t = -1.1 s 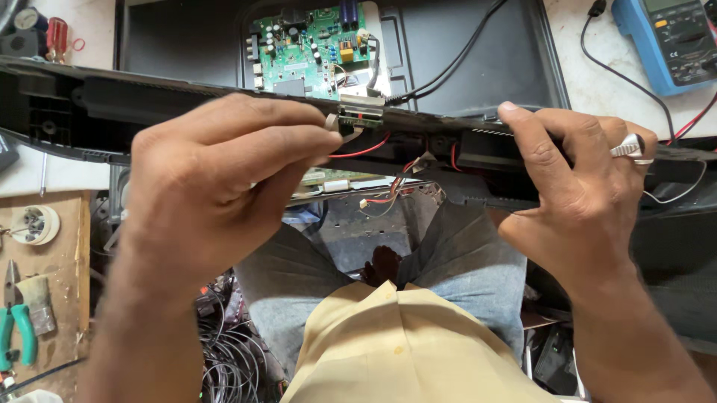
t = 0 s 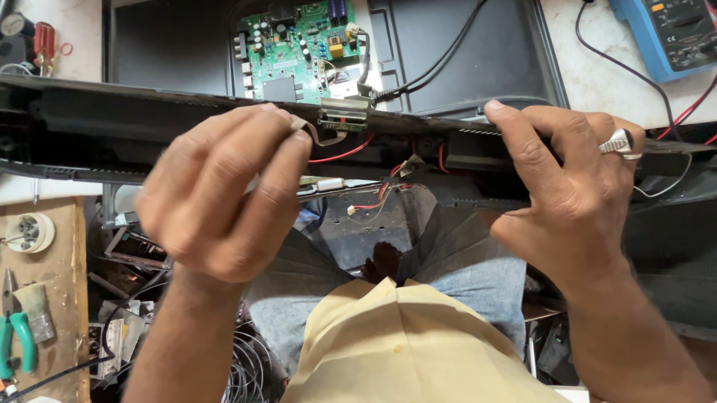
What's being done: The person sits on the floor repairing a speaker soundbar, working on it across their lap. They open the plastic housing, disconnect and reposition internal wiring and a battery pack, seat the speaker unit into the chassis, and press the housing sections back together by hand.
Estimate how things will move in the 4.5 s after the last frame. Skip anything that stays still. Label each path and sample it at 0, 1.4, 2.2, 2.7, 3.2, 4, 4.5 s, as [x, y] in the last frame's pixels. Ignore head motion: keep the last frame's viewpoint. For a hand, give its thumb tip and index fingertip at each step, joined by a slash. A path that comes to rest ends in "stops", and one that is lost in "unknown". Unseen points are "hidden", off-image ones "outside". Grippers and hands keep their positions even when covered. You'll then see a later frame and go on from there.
long black plastic speaker housing: [375, 143] [372, 159] [365, 72] [350, 99] [342, 94] [350, 84] [344, 92]
gray ribbon cable with white connector: [315, 135] [313, 150] [307, 67] [294, 112] [280, 104] [307, 75] [306, 71]
left hand: [297, 118]/[309, 118] [311, 153]/[278, 171] [309, 91]/[299, 79] [282, 124]/[273, 125] [276, 116]/[266, 123] [292, 94]/[285, 88] [285, 83]/[275, 83]
right hand: [515, 185]/[496, 113] [489, 177]/[495, 116] [525, 128]/[530, 34] [466, 153]/[485, 77] [442, 146]/[487, 81] [434, 153]/[489, 73] [457, 146]/[491, 80]

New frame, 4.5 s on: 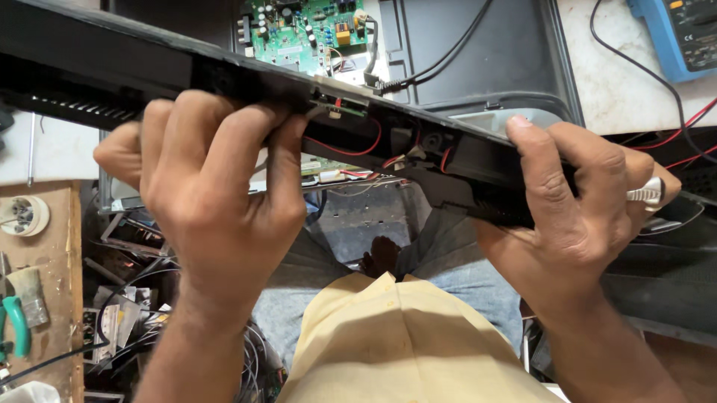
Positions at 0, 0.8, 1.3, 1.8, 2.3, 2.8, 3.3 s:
long black plastic speaker housing: [353, 137] [351, 169] [301, 208] [296, 211] [331, 207] [334, 191] [310, 176]
gray ribbon cable with white connector: [311, 114] [239, 229] stops
left hand: [288, 128]/[277, 128] [187, 210]/[198, 146] [157, 255]/[149, 187] [144, 263]/[153, 193] [166, 268]/[192, 187] [144, 261]/[195, 190] [110, 252]/[165, 178]
right hand: [472, 190]/[517, 132] [491, 174]/[554, 101] [529, 251]/[699, 228] [573, 253]/[697, 226] [439, 272]/[459, 238] [493, 219]/[534, 183] [532, 163]/[562, 120]

